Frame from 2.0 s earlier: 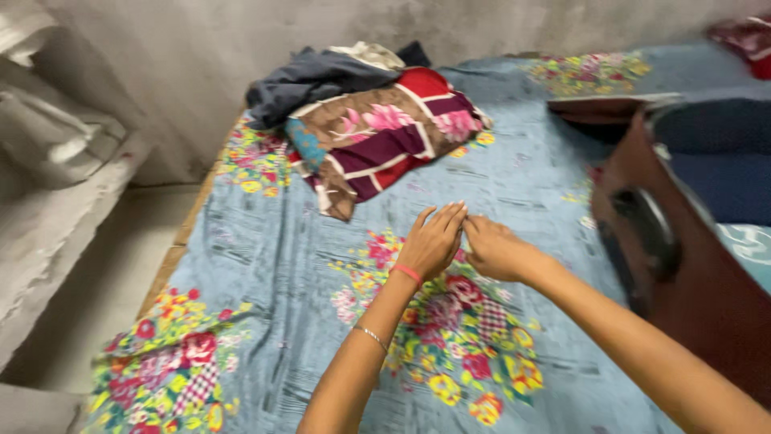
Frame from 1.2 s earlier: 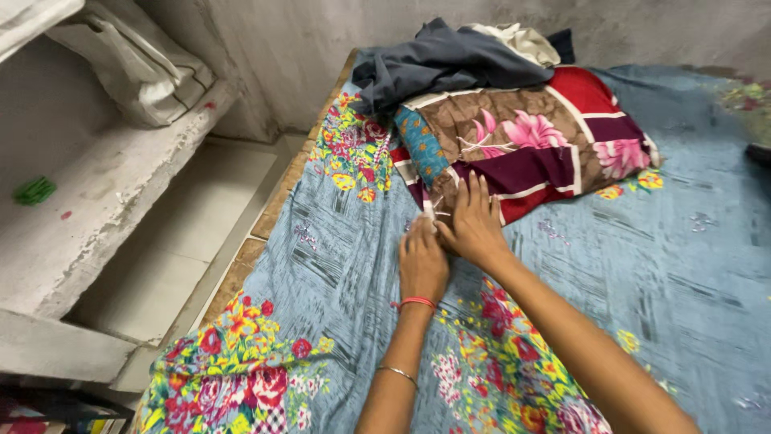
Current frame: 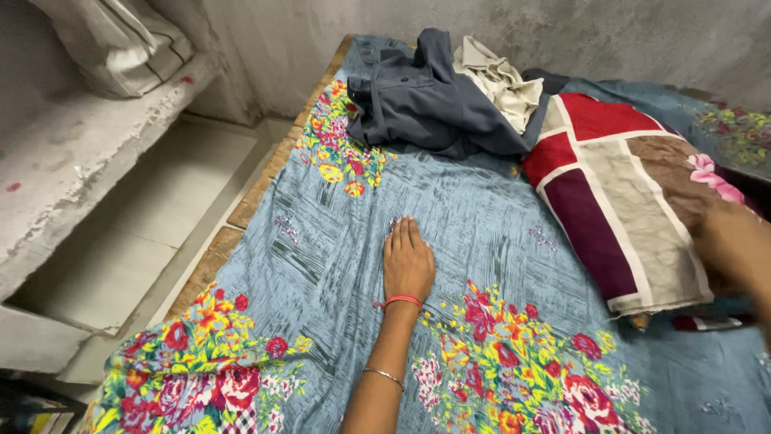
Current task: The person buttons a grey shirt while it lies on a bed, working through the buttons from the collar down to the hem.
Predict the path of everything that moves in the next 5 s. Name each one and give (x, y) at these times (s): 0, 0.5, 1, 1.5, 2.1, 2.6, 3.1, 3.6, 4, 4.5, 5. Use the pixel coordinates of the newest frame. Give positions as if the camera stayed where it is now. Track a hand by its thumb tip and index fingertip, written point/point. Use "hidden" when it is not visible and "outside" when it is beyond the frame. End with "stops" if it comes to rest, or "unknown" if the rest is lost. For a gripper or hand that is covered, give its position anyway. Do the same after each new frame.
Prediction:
patchwork floral pillow: (638, 205) (651, 235) stops
grey button-up shirt: (428, 106) (428, 106) (428, 106) (407, 103) (433, 168) (465, 208) (485, 240) outside outside outside outside
cream garment: (500, 82) (500, 82) (463, 78) (469, 116) (517, 185) (577, 120) (670, 214) stops
left hand: (426, 244)/(410, 218) (414, 239)/(398, 217) (409, 236)/(393, 216) (413, 241)/(396, 216) (402, 225)/(377, 221) (394, 235)/(375, 232) (480, 309)/(470, 294) (500, 370)/(492, 350) outside/(509, 408) (520, 433)/(507, 410) outside/(508, 425)
right hand: (691, 219)/(706, 201) (492, 179)/(492, 152) (472, 140)/(488, 116) (451, 213)/(443, 187) (483, 256)/(521, 226) (610, 103)/(619, 99) (502, 255)/(511, 249) outside outside outside outside

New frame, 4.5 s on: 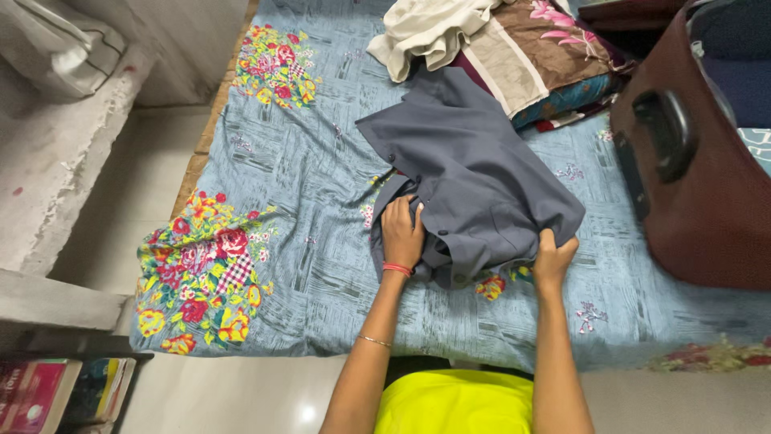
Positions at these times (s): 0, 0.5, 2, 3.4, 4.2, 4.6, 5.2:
grey button-up shirt: (472, 181) (479, 182) (495, 190) (491, 162) (497, 176) (482, 192) (422, 187)
left hand: (421, 206)/(413, 198) (423, 213)/(414, 206) (435, 218)/(430, 213) (408, 218)/(396, 206) (511, 148)/(509, 89) (522, 173)/(526, 132) (312, 173)/(279, 170)
right hand: (547, 231)/(560, 227) (549, 247)/(564, 238) (574, 264)/(586, 260) (548, 179)/(548, 175) (520, 278)/(508, 254) (486, 293)/(473, 276) (515, 223)/(506, 221)

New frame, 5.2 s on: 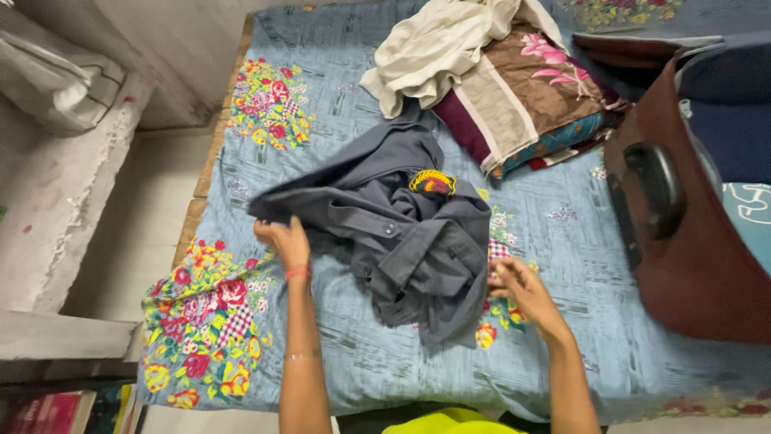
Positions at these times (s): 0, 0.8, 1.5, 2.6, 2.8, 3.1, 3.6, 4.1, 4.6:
grey button-up shirt: (404, 229) (455, 220) (443, 242) (436, 230) (431, 213) (453, 165) (438, 108) (445, 154) (448, 144)
left hand: (290, 217)/(257, 215) (288, 255)/(299, 225) (375, 190)/(365, 188) (345, 267)/(340, 247) (336, 227)/(330, 215) (314, 200)/(267, 169) (342, 32)/outside (393, 241)/(366, 235) (359, 197)/(348, 184)
right hand: (499, 270)/(490, 265) (653, 209)/(650, 200) (512, 242)/(539, 225) (529, 268)/(537, 238) (523, 240)/(527, 221) (564, 175)/(569, 156) (494, 120)/(497, 104) (475, 265)/(517, 231) (507, 216)/(519, 205)

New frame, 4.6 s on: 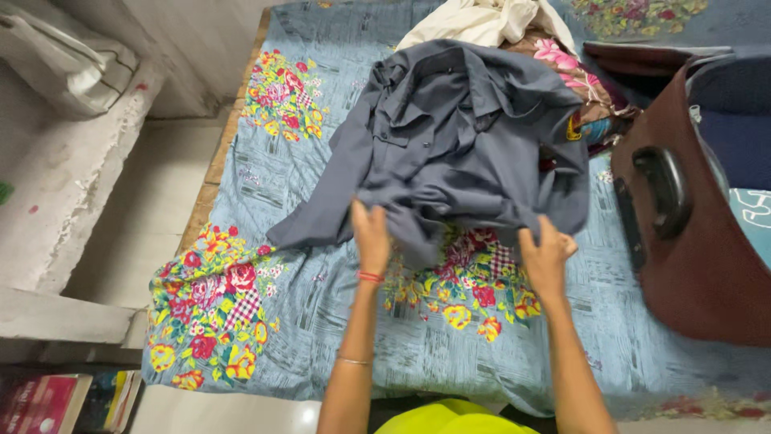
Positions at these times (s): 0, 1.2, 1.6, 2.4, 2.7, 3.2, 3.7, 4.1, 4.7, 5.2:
grey button-up shirt: (464, 157) (450, 249) (456, 261) (458, 238) (460, 224) (460, 218) (462, 216) (459, 212) (447, 202) (451, 203)
left hand: (377, 206)/(365, 193) (338, 297)/(328, 303) (398, 239)/(380, 238) (422, 137)/(421, 143) (442, 157)/(438, 152) (447, 147)/(448, 137) (454, 144)/(451, 147) (443, 170)/(446, 175) stops
right hand: (520, 227)/(531, 217) (581, 293)/(588, 279) (534, 253)/(548, 246) (498, 110)/(494, 119) (476, 132)/(475, 120) (493, 149)/(481, 136) (462, 150)/(460, 141) (466, 166)/(458, 157) (457, 170)/(454, 163) (454, 172)/(455, 161)

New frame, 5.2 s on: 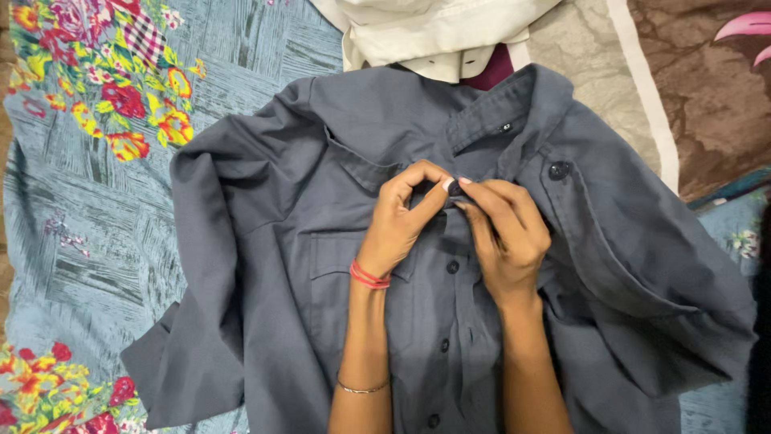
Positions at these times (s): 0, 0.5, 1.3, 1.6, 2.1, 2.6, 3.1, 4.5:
left hand: (450, 186)/(449, 191) (469, 209)/(454, 192) (458, 194)/(449, 186) (458, 195)/(454, 180) (461, 197)/(458, 188) (453, 191)/(451, 180) (460, 204)/(451, 183) (453, 208)/(442, 187)
right hand: (467, 196)/(473, 180) (481, 194)/(472, 175) (477, 192)/(473, 177) (478, 188)/(472, 175) (482, 188)/(481, 179) (476, 194)/(472, 176) stops

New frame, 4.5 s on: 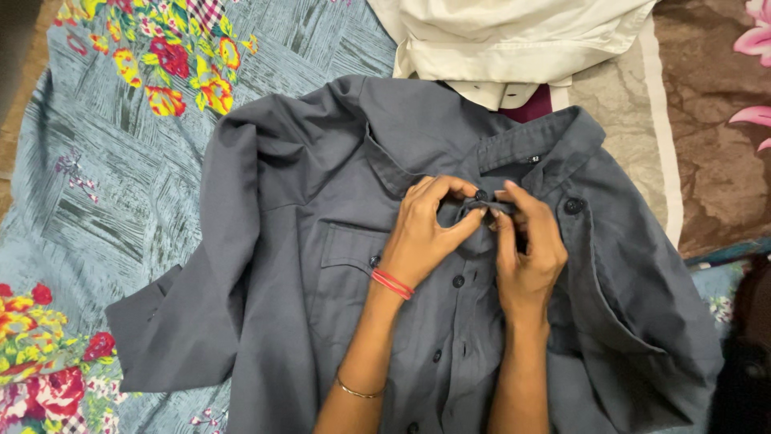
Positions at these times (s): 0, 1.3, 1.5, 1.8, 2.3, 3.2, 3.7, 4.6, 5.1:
left hand: (478, 215)/(472, 193) (484, 201)/(478, 199) (481, 206)/(476, 205) (487, 220)/(478, 204) (485, 211)/(483, 197) (483, 212)/(480, 204) (483, 213)/(483, 208) (495, 230)/(488, 206) (464, 197)/(450, 205)
right hand: (502, 211)/(507, 187) (491, 220)/(501, 202) (494, 218)/(500, 193) (502, 216)/(500, 192) (504, 212)/(501, 200) (500, 217)/(498, 208) (490, 222)/(496, 213) (514, 214)/(513, 212) (538, 197)/(567, 171)

